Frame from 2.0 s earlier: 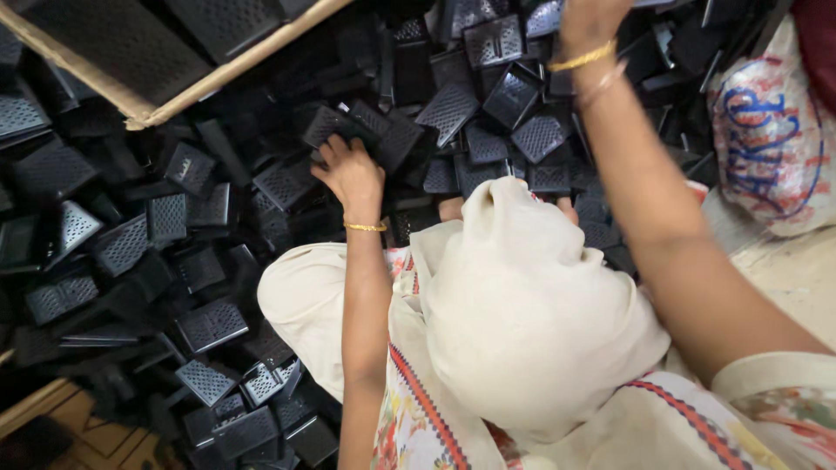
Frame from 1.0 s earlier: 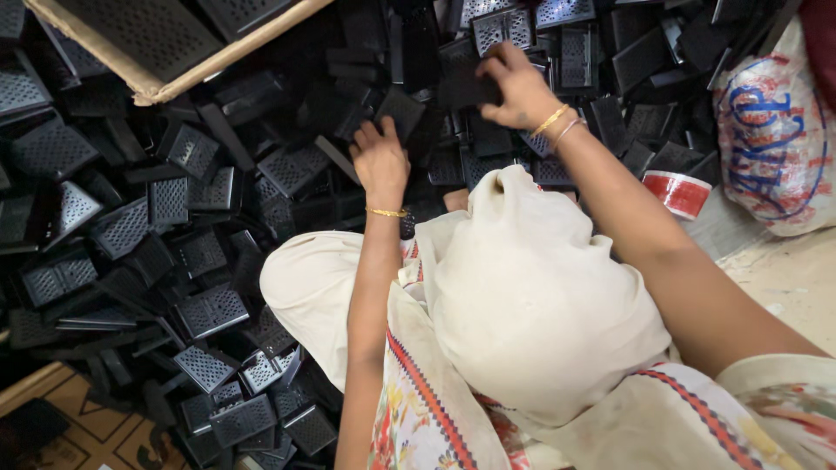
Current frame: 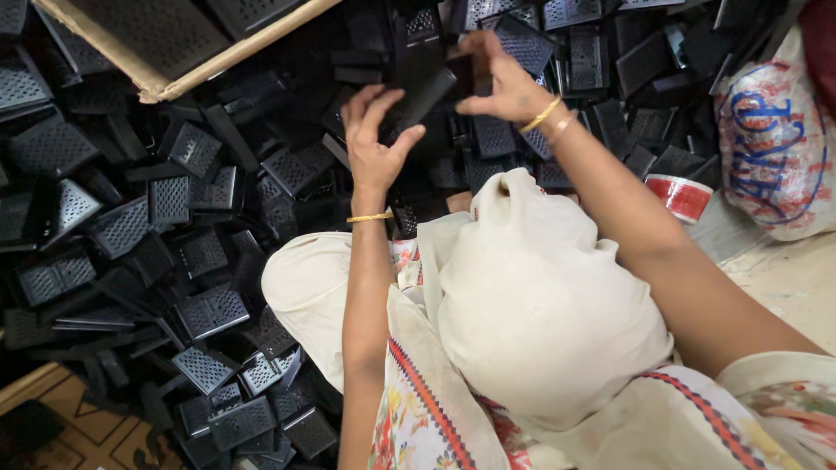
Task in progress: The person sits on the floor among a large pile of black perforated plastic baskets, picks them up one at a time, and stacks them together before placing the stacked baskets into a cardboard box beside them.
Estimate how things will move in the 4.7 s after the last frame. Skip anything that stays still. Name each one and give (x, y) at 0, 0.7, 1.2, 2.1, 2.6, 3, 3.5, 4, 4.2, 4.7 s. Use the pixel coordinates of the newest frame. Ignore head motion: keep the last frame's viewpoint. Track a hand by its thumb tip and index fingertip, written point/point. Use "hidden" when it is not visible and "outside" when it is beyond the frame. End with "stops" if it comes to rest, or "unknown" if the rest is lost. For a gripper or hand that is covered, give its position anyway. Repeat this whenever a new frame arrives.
stack of black plastic baskets: hidden hidden hidden (343, 110) (378, 80) (345, 79) (358, 79) (383, 87) (384, 88) (420, 91)
left hand: (419, 131)/(397, 95) (431, 139)/(413, 94) (384, 112)/(349, 83) (360, 125)/(329, 94) (392, 109)/(368, 87) (368, 108)/(334, 85) (377, 107)/(340, 84) (400, 115)/(362, 83) (407, 117)/(367, 83) (439, 131)/(398, 90)
right hand: (458, 110)/(458, 50) (453, 90)/(447, 24) unknown

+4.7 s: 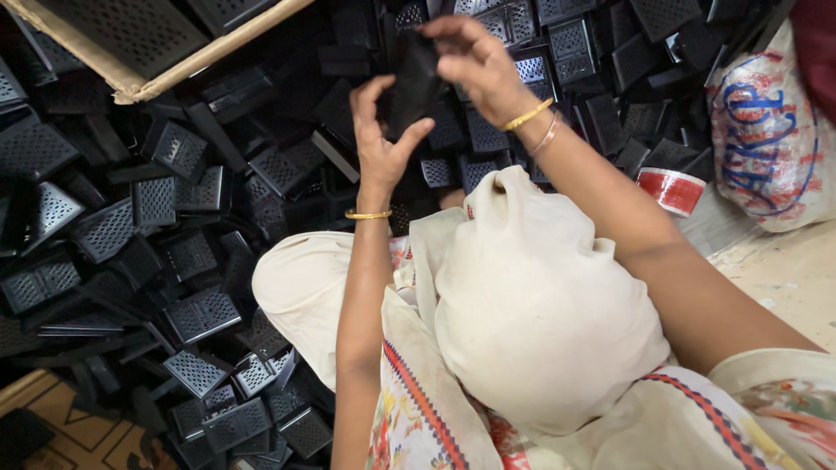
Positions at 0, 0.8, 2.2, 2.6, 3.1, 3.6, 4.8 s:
red tape roll: (671, 191) (671, 191) (671, 191) (671, 191) (671, 191) (671, 191) (712, 257)
stack of black plastic baskets: hidden hidden hidden hidden (379, 118) (348, 115) (312, 110)
left hand: (433, 123)/(391, 80) (441, 132)/(400, 74) (363, 104)/(349, 88) (372, 113)/(368, 102) (400, 139)/(368, 97) (370, 127)/(334, 94) (333, 120)/(285, 93)
right hand: (442, 75)/(434, 32) (435, 102)/(439, 2) unknown

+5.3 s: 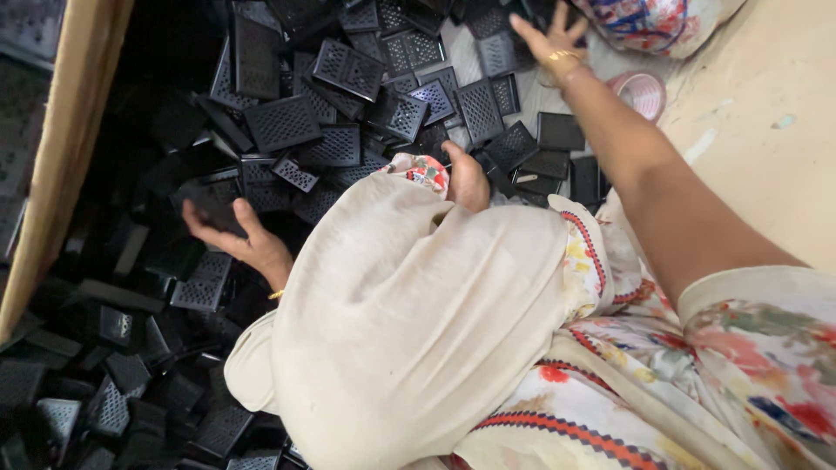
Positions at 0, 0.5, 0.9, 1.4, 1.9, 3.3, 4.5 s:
stack of black plastic baskets: (212, 209) (212, 199) (206, 194) (213, 191) (203, 203) (212, 176) (224, 144)
left hand: (232, 202)/(176, 205) (233, 196)/(177, 197) (237, 190)/(181, 190) (240, 191)/(185, 190) (228, 195)/(178, 196) (238, 176)/(179, 170) (239, 175)/(207, 169)

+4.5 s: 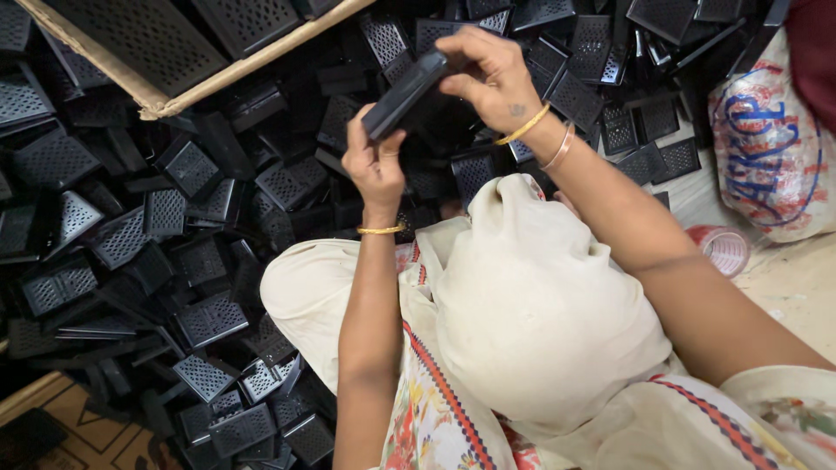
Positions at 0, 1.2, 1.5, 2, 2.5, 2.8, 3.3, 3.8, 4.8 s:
stack of black plastic baskets: hidden hidden (431, 117) (413, 118) (332, 108) (335, 108) (400, 100) (416, 98) (418, 94)
left hand: (400, 126)/(377, 105) (370, 114)/(345, 95) (411, 124)/(393, 102) (370, 120)/(387, 100) (321, 137)/(317, 99) (328, 134)/(323, 98) (419, 128)/(383, 92) (434, 131)/(397, 93) (434, 137)/(404, 92)
right hand: (446, 86)/(443, 55) (450, 71)/(444, 29) (457, 106)/(438, 93) (425, 153)/(421, 148) (454, 103)/(445, 52) (436, 88)/(430, 44) (410, 88)/(411, 63) (432, 88)/(434, 69) (436, 96)/(435, 28)

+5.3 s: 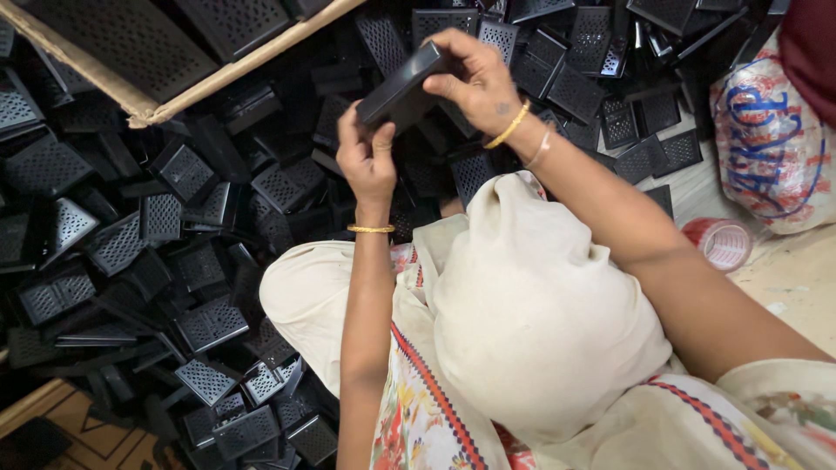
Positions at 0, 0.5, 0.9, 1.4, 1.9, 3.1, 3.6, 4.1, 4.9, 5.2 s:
stack of black plastic baskets: hidden hidden hidden (417, 128) (397, 100) (444, 114) (421, 97) hidden hidden hidden
left hand: (382, 121)/(359, 98) (365, 117)/(355, 104) (411, 129)/(404, 113) (413, 130)/(405, 112) (399, 128)/(387, 126) (462, 159)/(430, 102) (397, 125)/(377, 102) (377, 119)/(367, 102) (406, 124)/(338, 91) (408, 127)/(348, 96)
right hand: (421, 71)/(420, 35) (427, 90)/(430, 31) (456, 97)/(454, 48) (478, 129)/(468, 72) (418, 128)/(430, 62) (446, 96)/(444, 51) (446, 86)/(444, 59) unknown

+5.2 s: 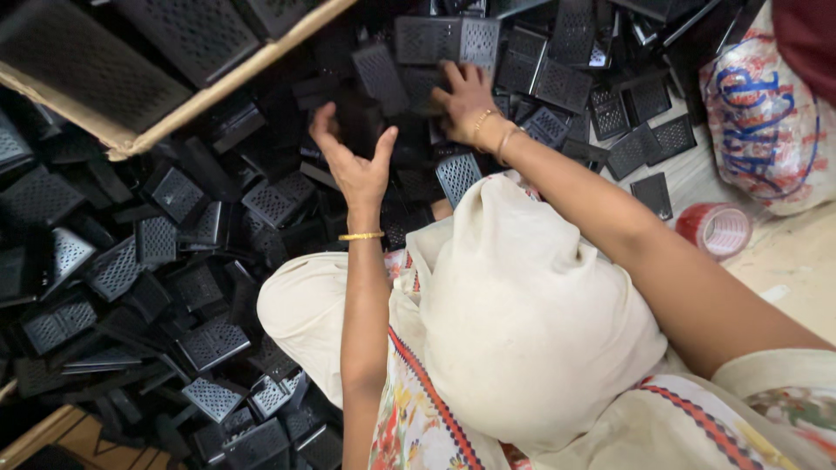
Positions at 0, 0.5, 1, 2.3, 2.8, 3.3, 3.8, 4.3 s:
stack of black plastic baskets: (358, 124) (405, 124) (409, 121) hidden hidden hidden hidden hidden
stack of black plastic baskets: hidden hidden hidden hidden (364, 97) (338, 112) (387, 112) (383, 114)
left hand: (393, 130)/(330, 104) (418, 155)/(391, 110) (426, 157)/(395, 109) (350, 125)/(334, 110) (371, 122)/(357, 109) (353, 123)/(332, 110) (391, 132)/(369, 107) (401, 138)/(369, 108)
right hand: (442, 120)/(427, 91) (437, 142)/(421, 45) (431, 146)/(421, 49) outside (391, 121)/(402, 103) (380, 92)/(373, 50) (409, 118)/(396, 67) (407, 106)/(393, 62)

